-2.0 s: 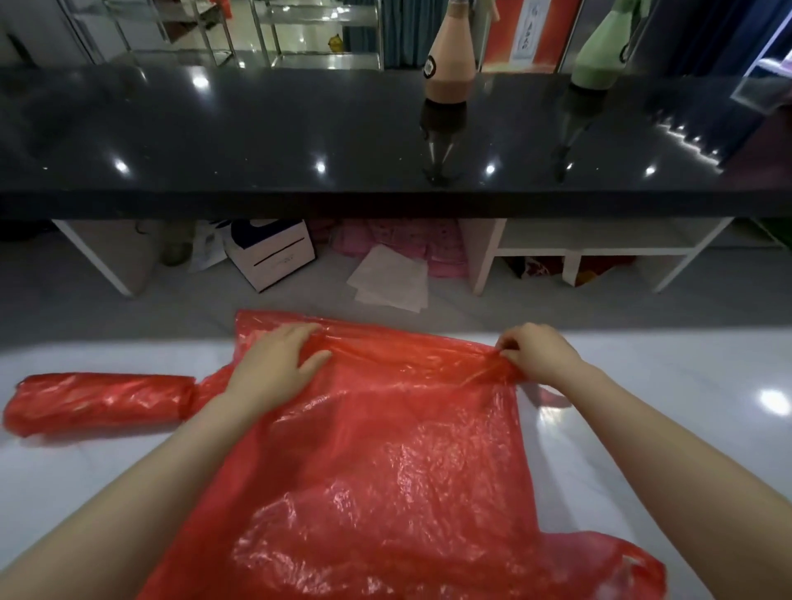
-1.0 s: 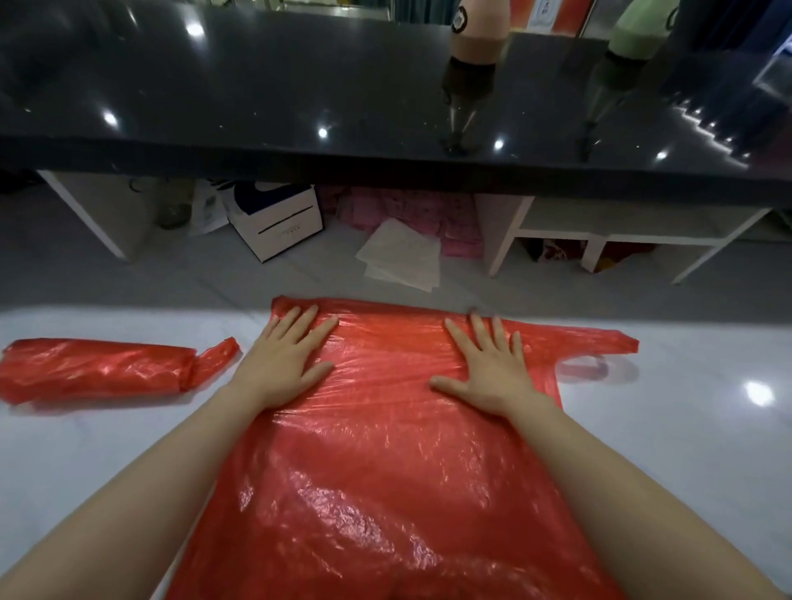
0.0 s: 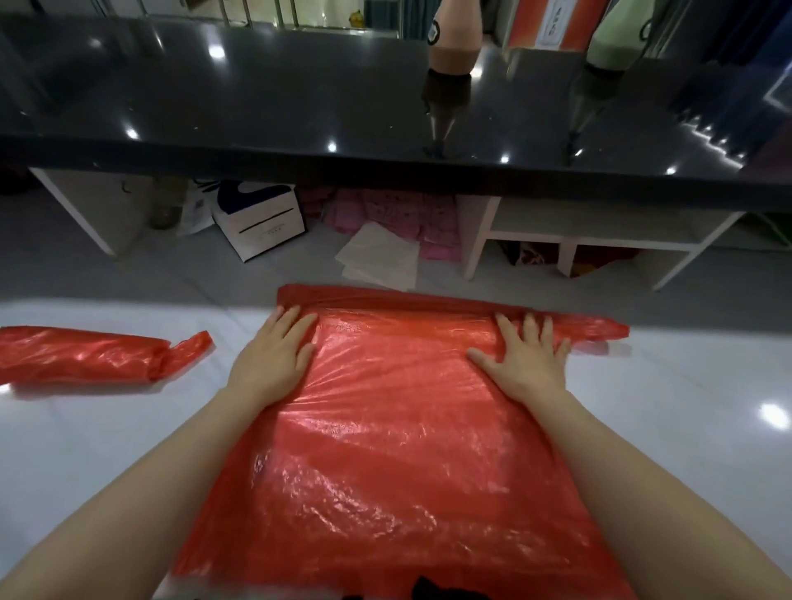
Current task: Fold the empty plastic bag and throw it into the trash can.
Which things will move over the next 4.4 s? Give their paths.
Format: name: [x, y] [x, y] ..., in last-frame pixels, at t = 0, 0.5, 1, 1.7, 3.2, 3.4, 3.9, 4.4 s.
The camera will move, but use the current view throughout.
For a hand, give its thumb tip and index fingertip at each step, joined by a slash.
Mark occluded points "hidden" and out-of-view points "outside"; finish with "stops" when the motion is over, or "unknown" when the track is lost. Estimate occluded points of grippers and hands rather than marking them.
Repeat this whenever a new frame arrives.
red plastic bag with handles: [408, 439] [411, 439] [425, 439] [426, 463] [410, 439] [408, 441] [404, 434] [418, 414]
left hand: [310, 341]/[309, 312] [299, 362]/[287, 315] [334, 441]/[315, 387] [327, 478]/[303, 414] [304, 476]/[270, 412] [303, 476]/[271, 413] [279, 508]/[249, 439] [274, 510]/[247, 443]
right hand: [466, 347]/[499, 313] [459, 375]/[477, 324] [445, 440]/[463, 382] [430, 430]/[443, 377] [285, 316]/[290, 302] [283, 318]/[284, 310] [281, 328]/[275, 299] [282, 523]/[285, 443]

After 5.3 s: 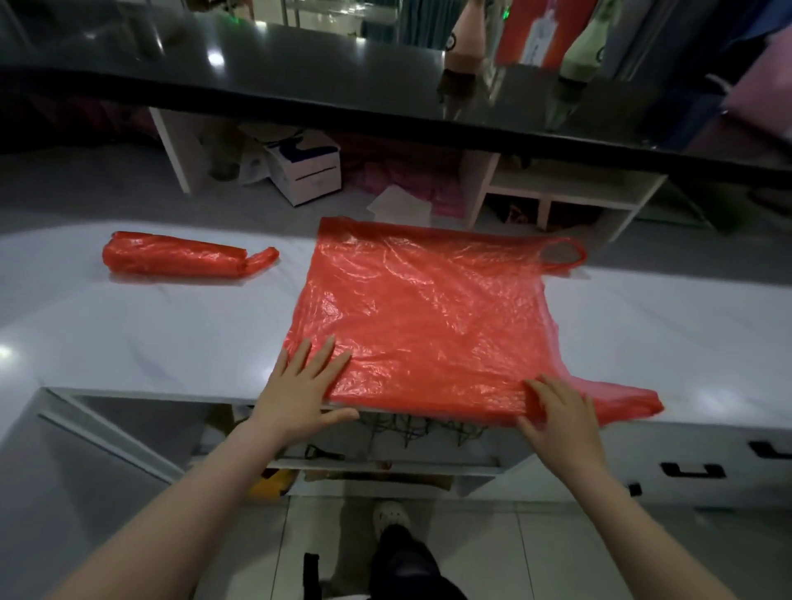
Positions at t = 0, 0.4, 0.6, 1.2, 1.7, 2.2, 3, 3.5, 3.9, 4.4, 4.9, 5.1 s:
red plastic bag with handles: [427, 322] [421, 316] [417, 315] [419, 318] [427, 327] [414, 315] [386, 287] [404, 298] [410, 308] [414, 305] [424, 297] [427, 297]
left hand: [358, 411]/[345, 343] [346, 406]/[330, 335] [344, 406]/[334, 337] [338, 408]/[331, 341] [280, 431]/[307, 377] [259, 301]/[271, 317] [226, 266]/[242, 281] [269, 308]/[273, 311] [270, 302]/[275, 310] [269, 293]/[266, 298] [291, 284]/[298, 275] [288, 293]/[296, 292]
right hand: [512, 419]/[525, 380] [583, 402]/[559, 386] [566, 401]/[553, 368] [523, 425]/[532, 396] [548, 422]/[519, 396] [579, 347]/[574, 339] [501, 302]/[501, 300] [504, 283]/[511, 307] [513, 305]/[511, 309] [509, 298]/[521, 319] [527, 299]/[534, 309] [527, 296]/[535, 313]

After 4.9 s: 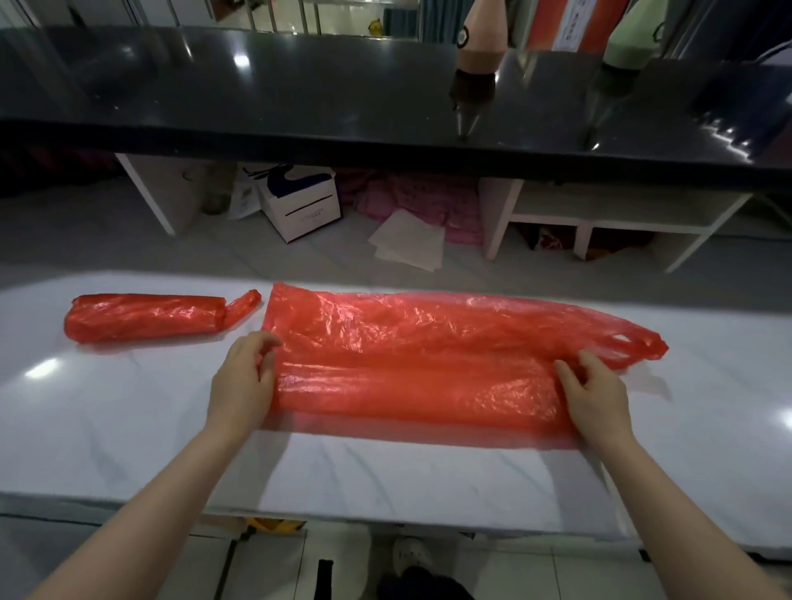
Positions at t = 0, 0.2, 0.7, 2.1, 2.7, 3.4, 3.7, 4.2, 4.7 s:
red plastic bag with handles: [427, 365] [432, 360] [442, 357] [418, 350] [405, 358] [420, 402] [439, 405] [470, 401] [485, 393]
left hand: [269, 353]/[277, 341] [269, 359]/[279, 356] [343, 327]/[335, 296] [371, 332]/[341, 298] [323, 381]/[301, 336] [314, 423]/[317, 402] [312, 489]/[336, 439] [358, 439]/[349, 450] [394, 456]/[380, 447]
right hand: [559, 363]/[568, 378] [559, 358]/[570, 379] [517, 338]/[525, 322] [432, 341]/[449, 294] [414, 385]/[425, 337] [372, 525]/[381, 459] [432, 519]/[429, 478] [480, 526]/[487, 524] [502, 501]/[498, 520]

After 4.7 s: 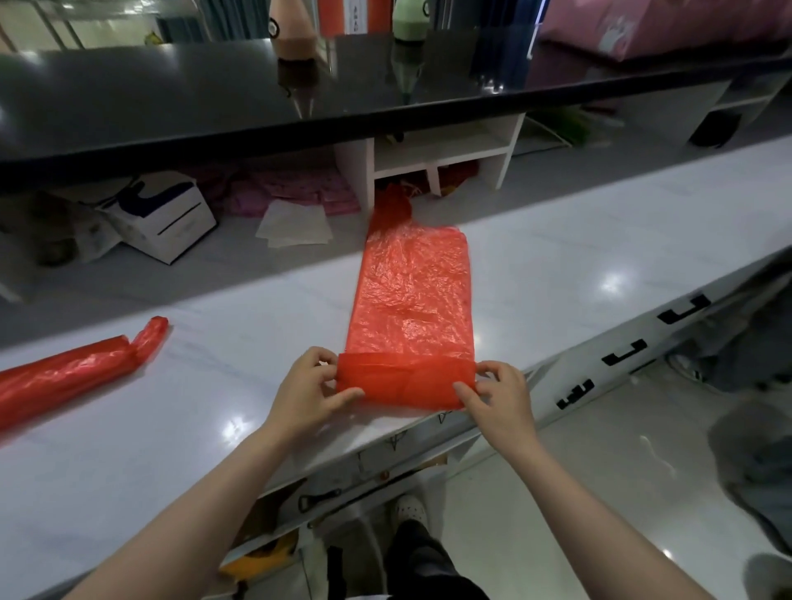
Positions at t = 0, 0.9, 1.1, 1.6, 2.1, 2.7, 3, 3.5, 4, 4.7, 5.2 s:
red plastic bag with handles: [411, 309] [414, 311] [416, 314] [414, 302] [407, 309] [396, 311] [393, 313] [410, 310] [408, 316] [418, 318] [415, 327]
left hand: [362, 389]/[348, 390] [396, 410]/[402, 360] [393, 417]/[394, 364] [373, 357]/[363, 338] [366, 365]/[365, 343] [414, 404]/[415, 356] [412, 408]/[407, 353] [372, 386]/[382, 371] [368, 369]/[373, 329] [390, 388]/[378, 353] [375, 360]/[363, 329]
right hand: [454, 381]/[457, 398] [437, 432]/[443, 363] [465, 413]/[458, 379] [471, 358]/[478, 383] [466, 352]/[473, 371] [422, 386]/[426, 335] [443, 417]/[425, 355] [477, 373]/[478, 360] [466, 360]/[476, 330] [483, 365]/[470, 361] [474, 345]/[484, 333]

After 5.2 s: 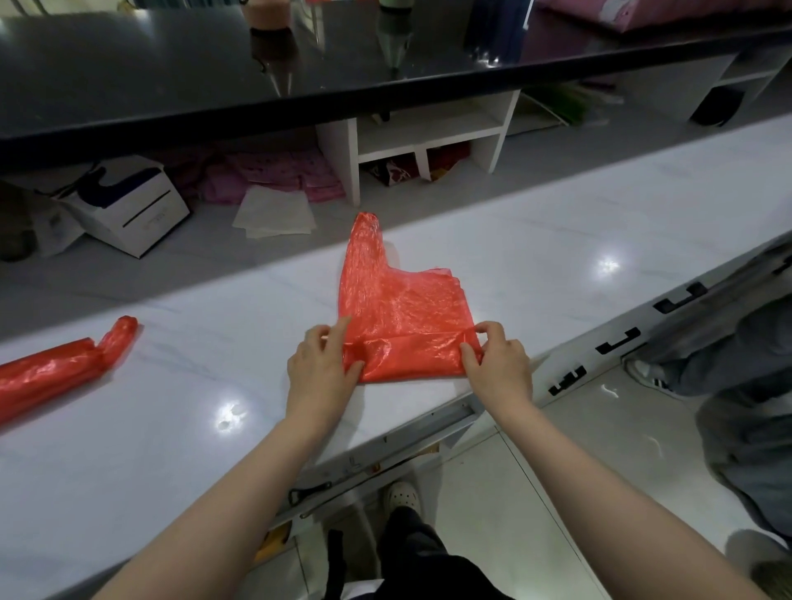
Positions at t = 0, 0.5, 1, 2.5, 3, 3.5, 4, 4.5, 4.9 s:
red plastic bag with handles: [402, 324] [408, 331] [407, 339] [404, 354] [410, 367] [408, 335] [399, 316] [337, 302] [147, 314]
left hand: [360, 359]/[348, 327] [388, 388]/[370, 334] [357, 357]/[354, 359] [357, 360]/[348, 364] [381, 404]/[369, 347] [362, 324]/[340, 299] [395, 344]/[383, 293] [305, 326]/[308, 302] [59, 340]/[47, 324]
right hand: [464, 343]/[475, 329] [452, 400]/[454, 345] [475, 348]/[485, 333] [458, 350]/[467, 321] [469, 381]/[456, 367] [461, 325]/[466, 305] [411, 330]/[399, 289] [388, 298]/[357, 284] [216, 291]/[197, 277]

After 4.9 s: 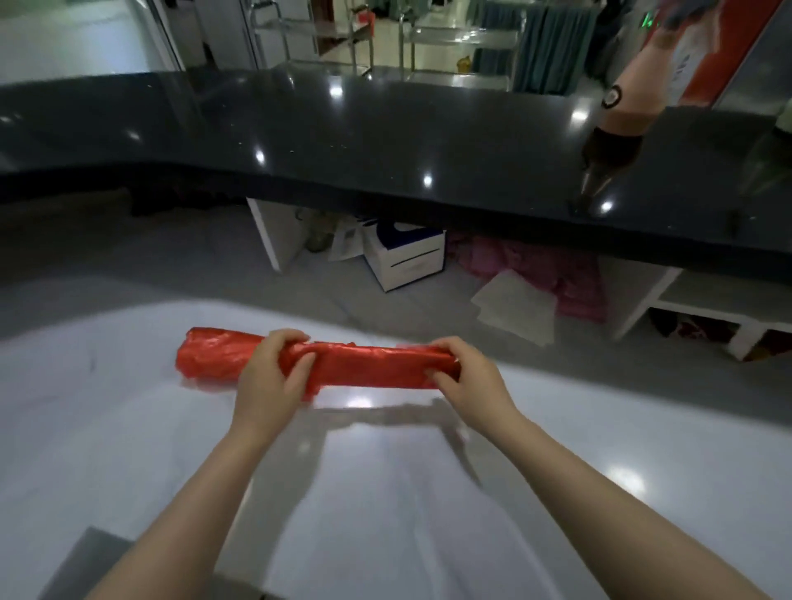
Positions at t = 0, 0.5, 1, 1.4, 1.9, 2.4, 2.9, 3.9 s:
red plastic bag with handles: [371, 366] [252, 352] [268, 363] [280, 381] [430, 519] outside hidden hidden
rolled red plastic bag: [223, 354] [223, 354] [223, 354] [237, 400] outside outside hidden hidden
left hand: [308, 354]/[309, 340] [207, 331]/[227, 323] [226, 344]/[232, 326] [249, 401]/[258, 342] [380, 522]/[414, 450] outside unknown
right hand: [432, 374]/[424, 353] [263, 367]/[276, 312] [264, 395]/[280, 334] [304, 403]/[305, 358] [438, 581]/[473, 498] outside unknown

